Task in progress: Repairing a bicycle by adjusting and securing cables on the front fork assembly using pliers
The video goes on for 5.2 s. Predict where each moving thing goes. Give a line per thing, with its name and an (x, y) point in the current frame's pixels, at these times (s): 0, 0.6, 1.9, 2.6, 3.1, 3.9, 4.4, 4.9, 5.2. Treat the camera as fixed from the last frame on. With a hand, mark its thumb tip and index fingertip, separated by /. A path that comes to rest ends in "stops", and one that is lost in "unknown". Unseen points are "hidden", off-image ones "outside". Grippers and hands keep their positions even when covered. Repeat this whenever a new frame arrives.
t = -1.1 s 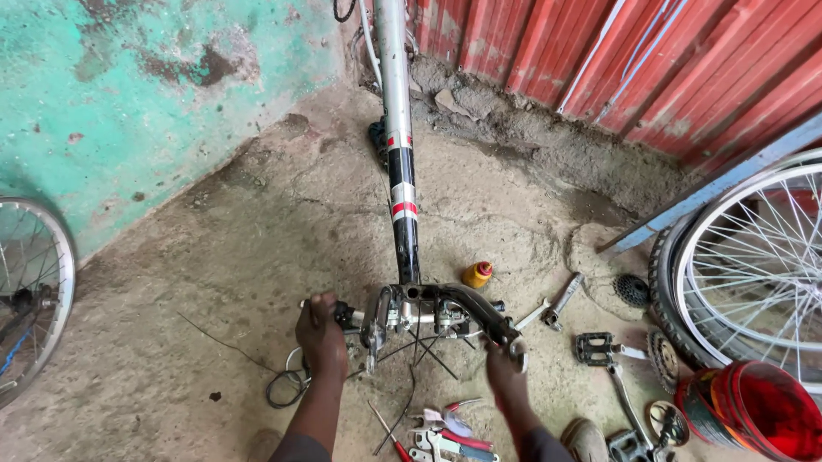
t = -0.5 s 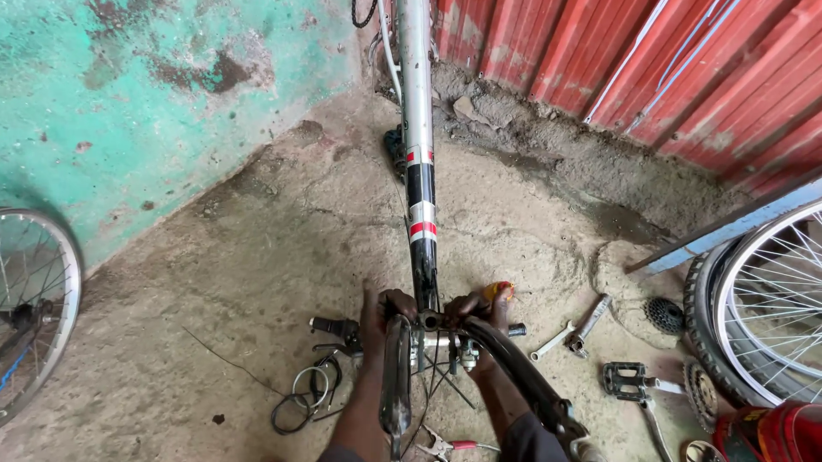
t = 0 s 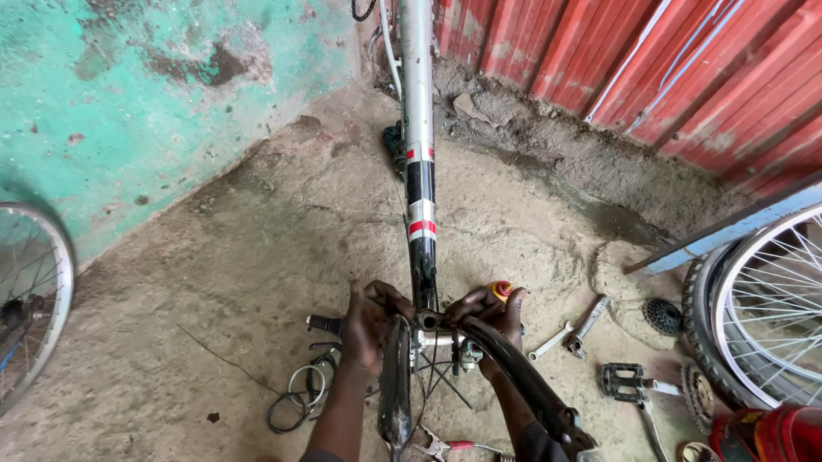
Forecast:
silver and black bicycle frame with fork and handlebar: (423, 237) (420, 219) (425, 220) (405, 227) (383, 243) (383, 214) (369, 219) (384, 228) (416, 226)
left hand: (358, 289)/(402, 302) (364, 298)/(380, 311) (444, 312)/(443, 349) (348, 290)/(375, 328) (205, 265)/(275, 324) (253, 386)/(263, 318) (363, 288)/(375, 345) (444, 286)/(452, 341) (543, 295)/(539, 349)
right hand: (528, 293)/(467, 301) (501, 343)/(501, 308) (497, 343)/(507, 363) (439, 315)/(449, 356) (415, 397)/(406, 345) (472, 349)/(480, 356) (459, 322)/(457, 320) (421, 312)/(409, 315) (468, 308)/(441, 320)

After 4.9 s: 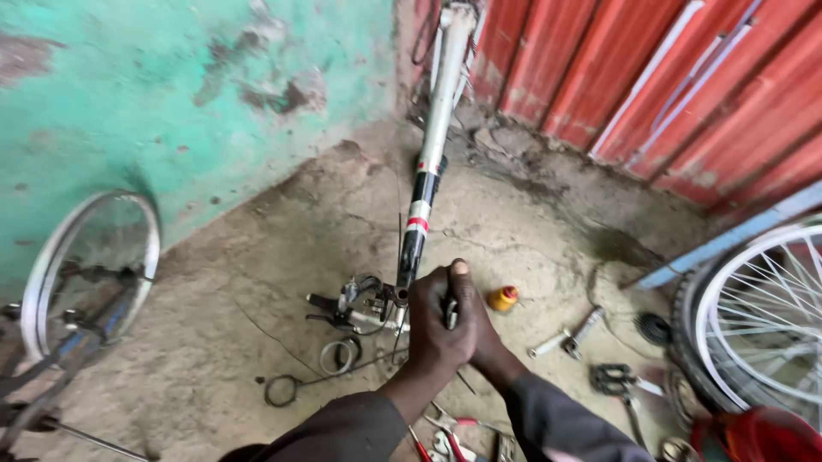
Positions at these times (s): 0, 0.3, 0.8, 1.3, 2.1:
silver and black bicycle frame with fork and handlebar: (416, 228) (440, 229) (452, 229) (454, 246) (454, 246)
left hand: (461, 266)/(465, 308) (532, 276)/(529, 317) (614, 342)/(595, 298) (420, 231)/(422, 229) (383, 263)/(391, 271)
right hand: (441, 295)/(431, 299) (477, 296)/(455, 308) (478, 286)/(476, 296) (559, 300)/(562, 288) (510, 286)/(517, 279)

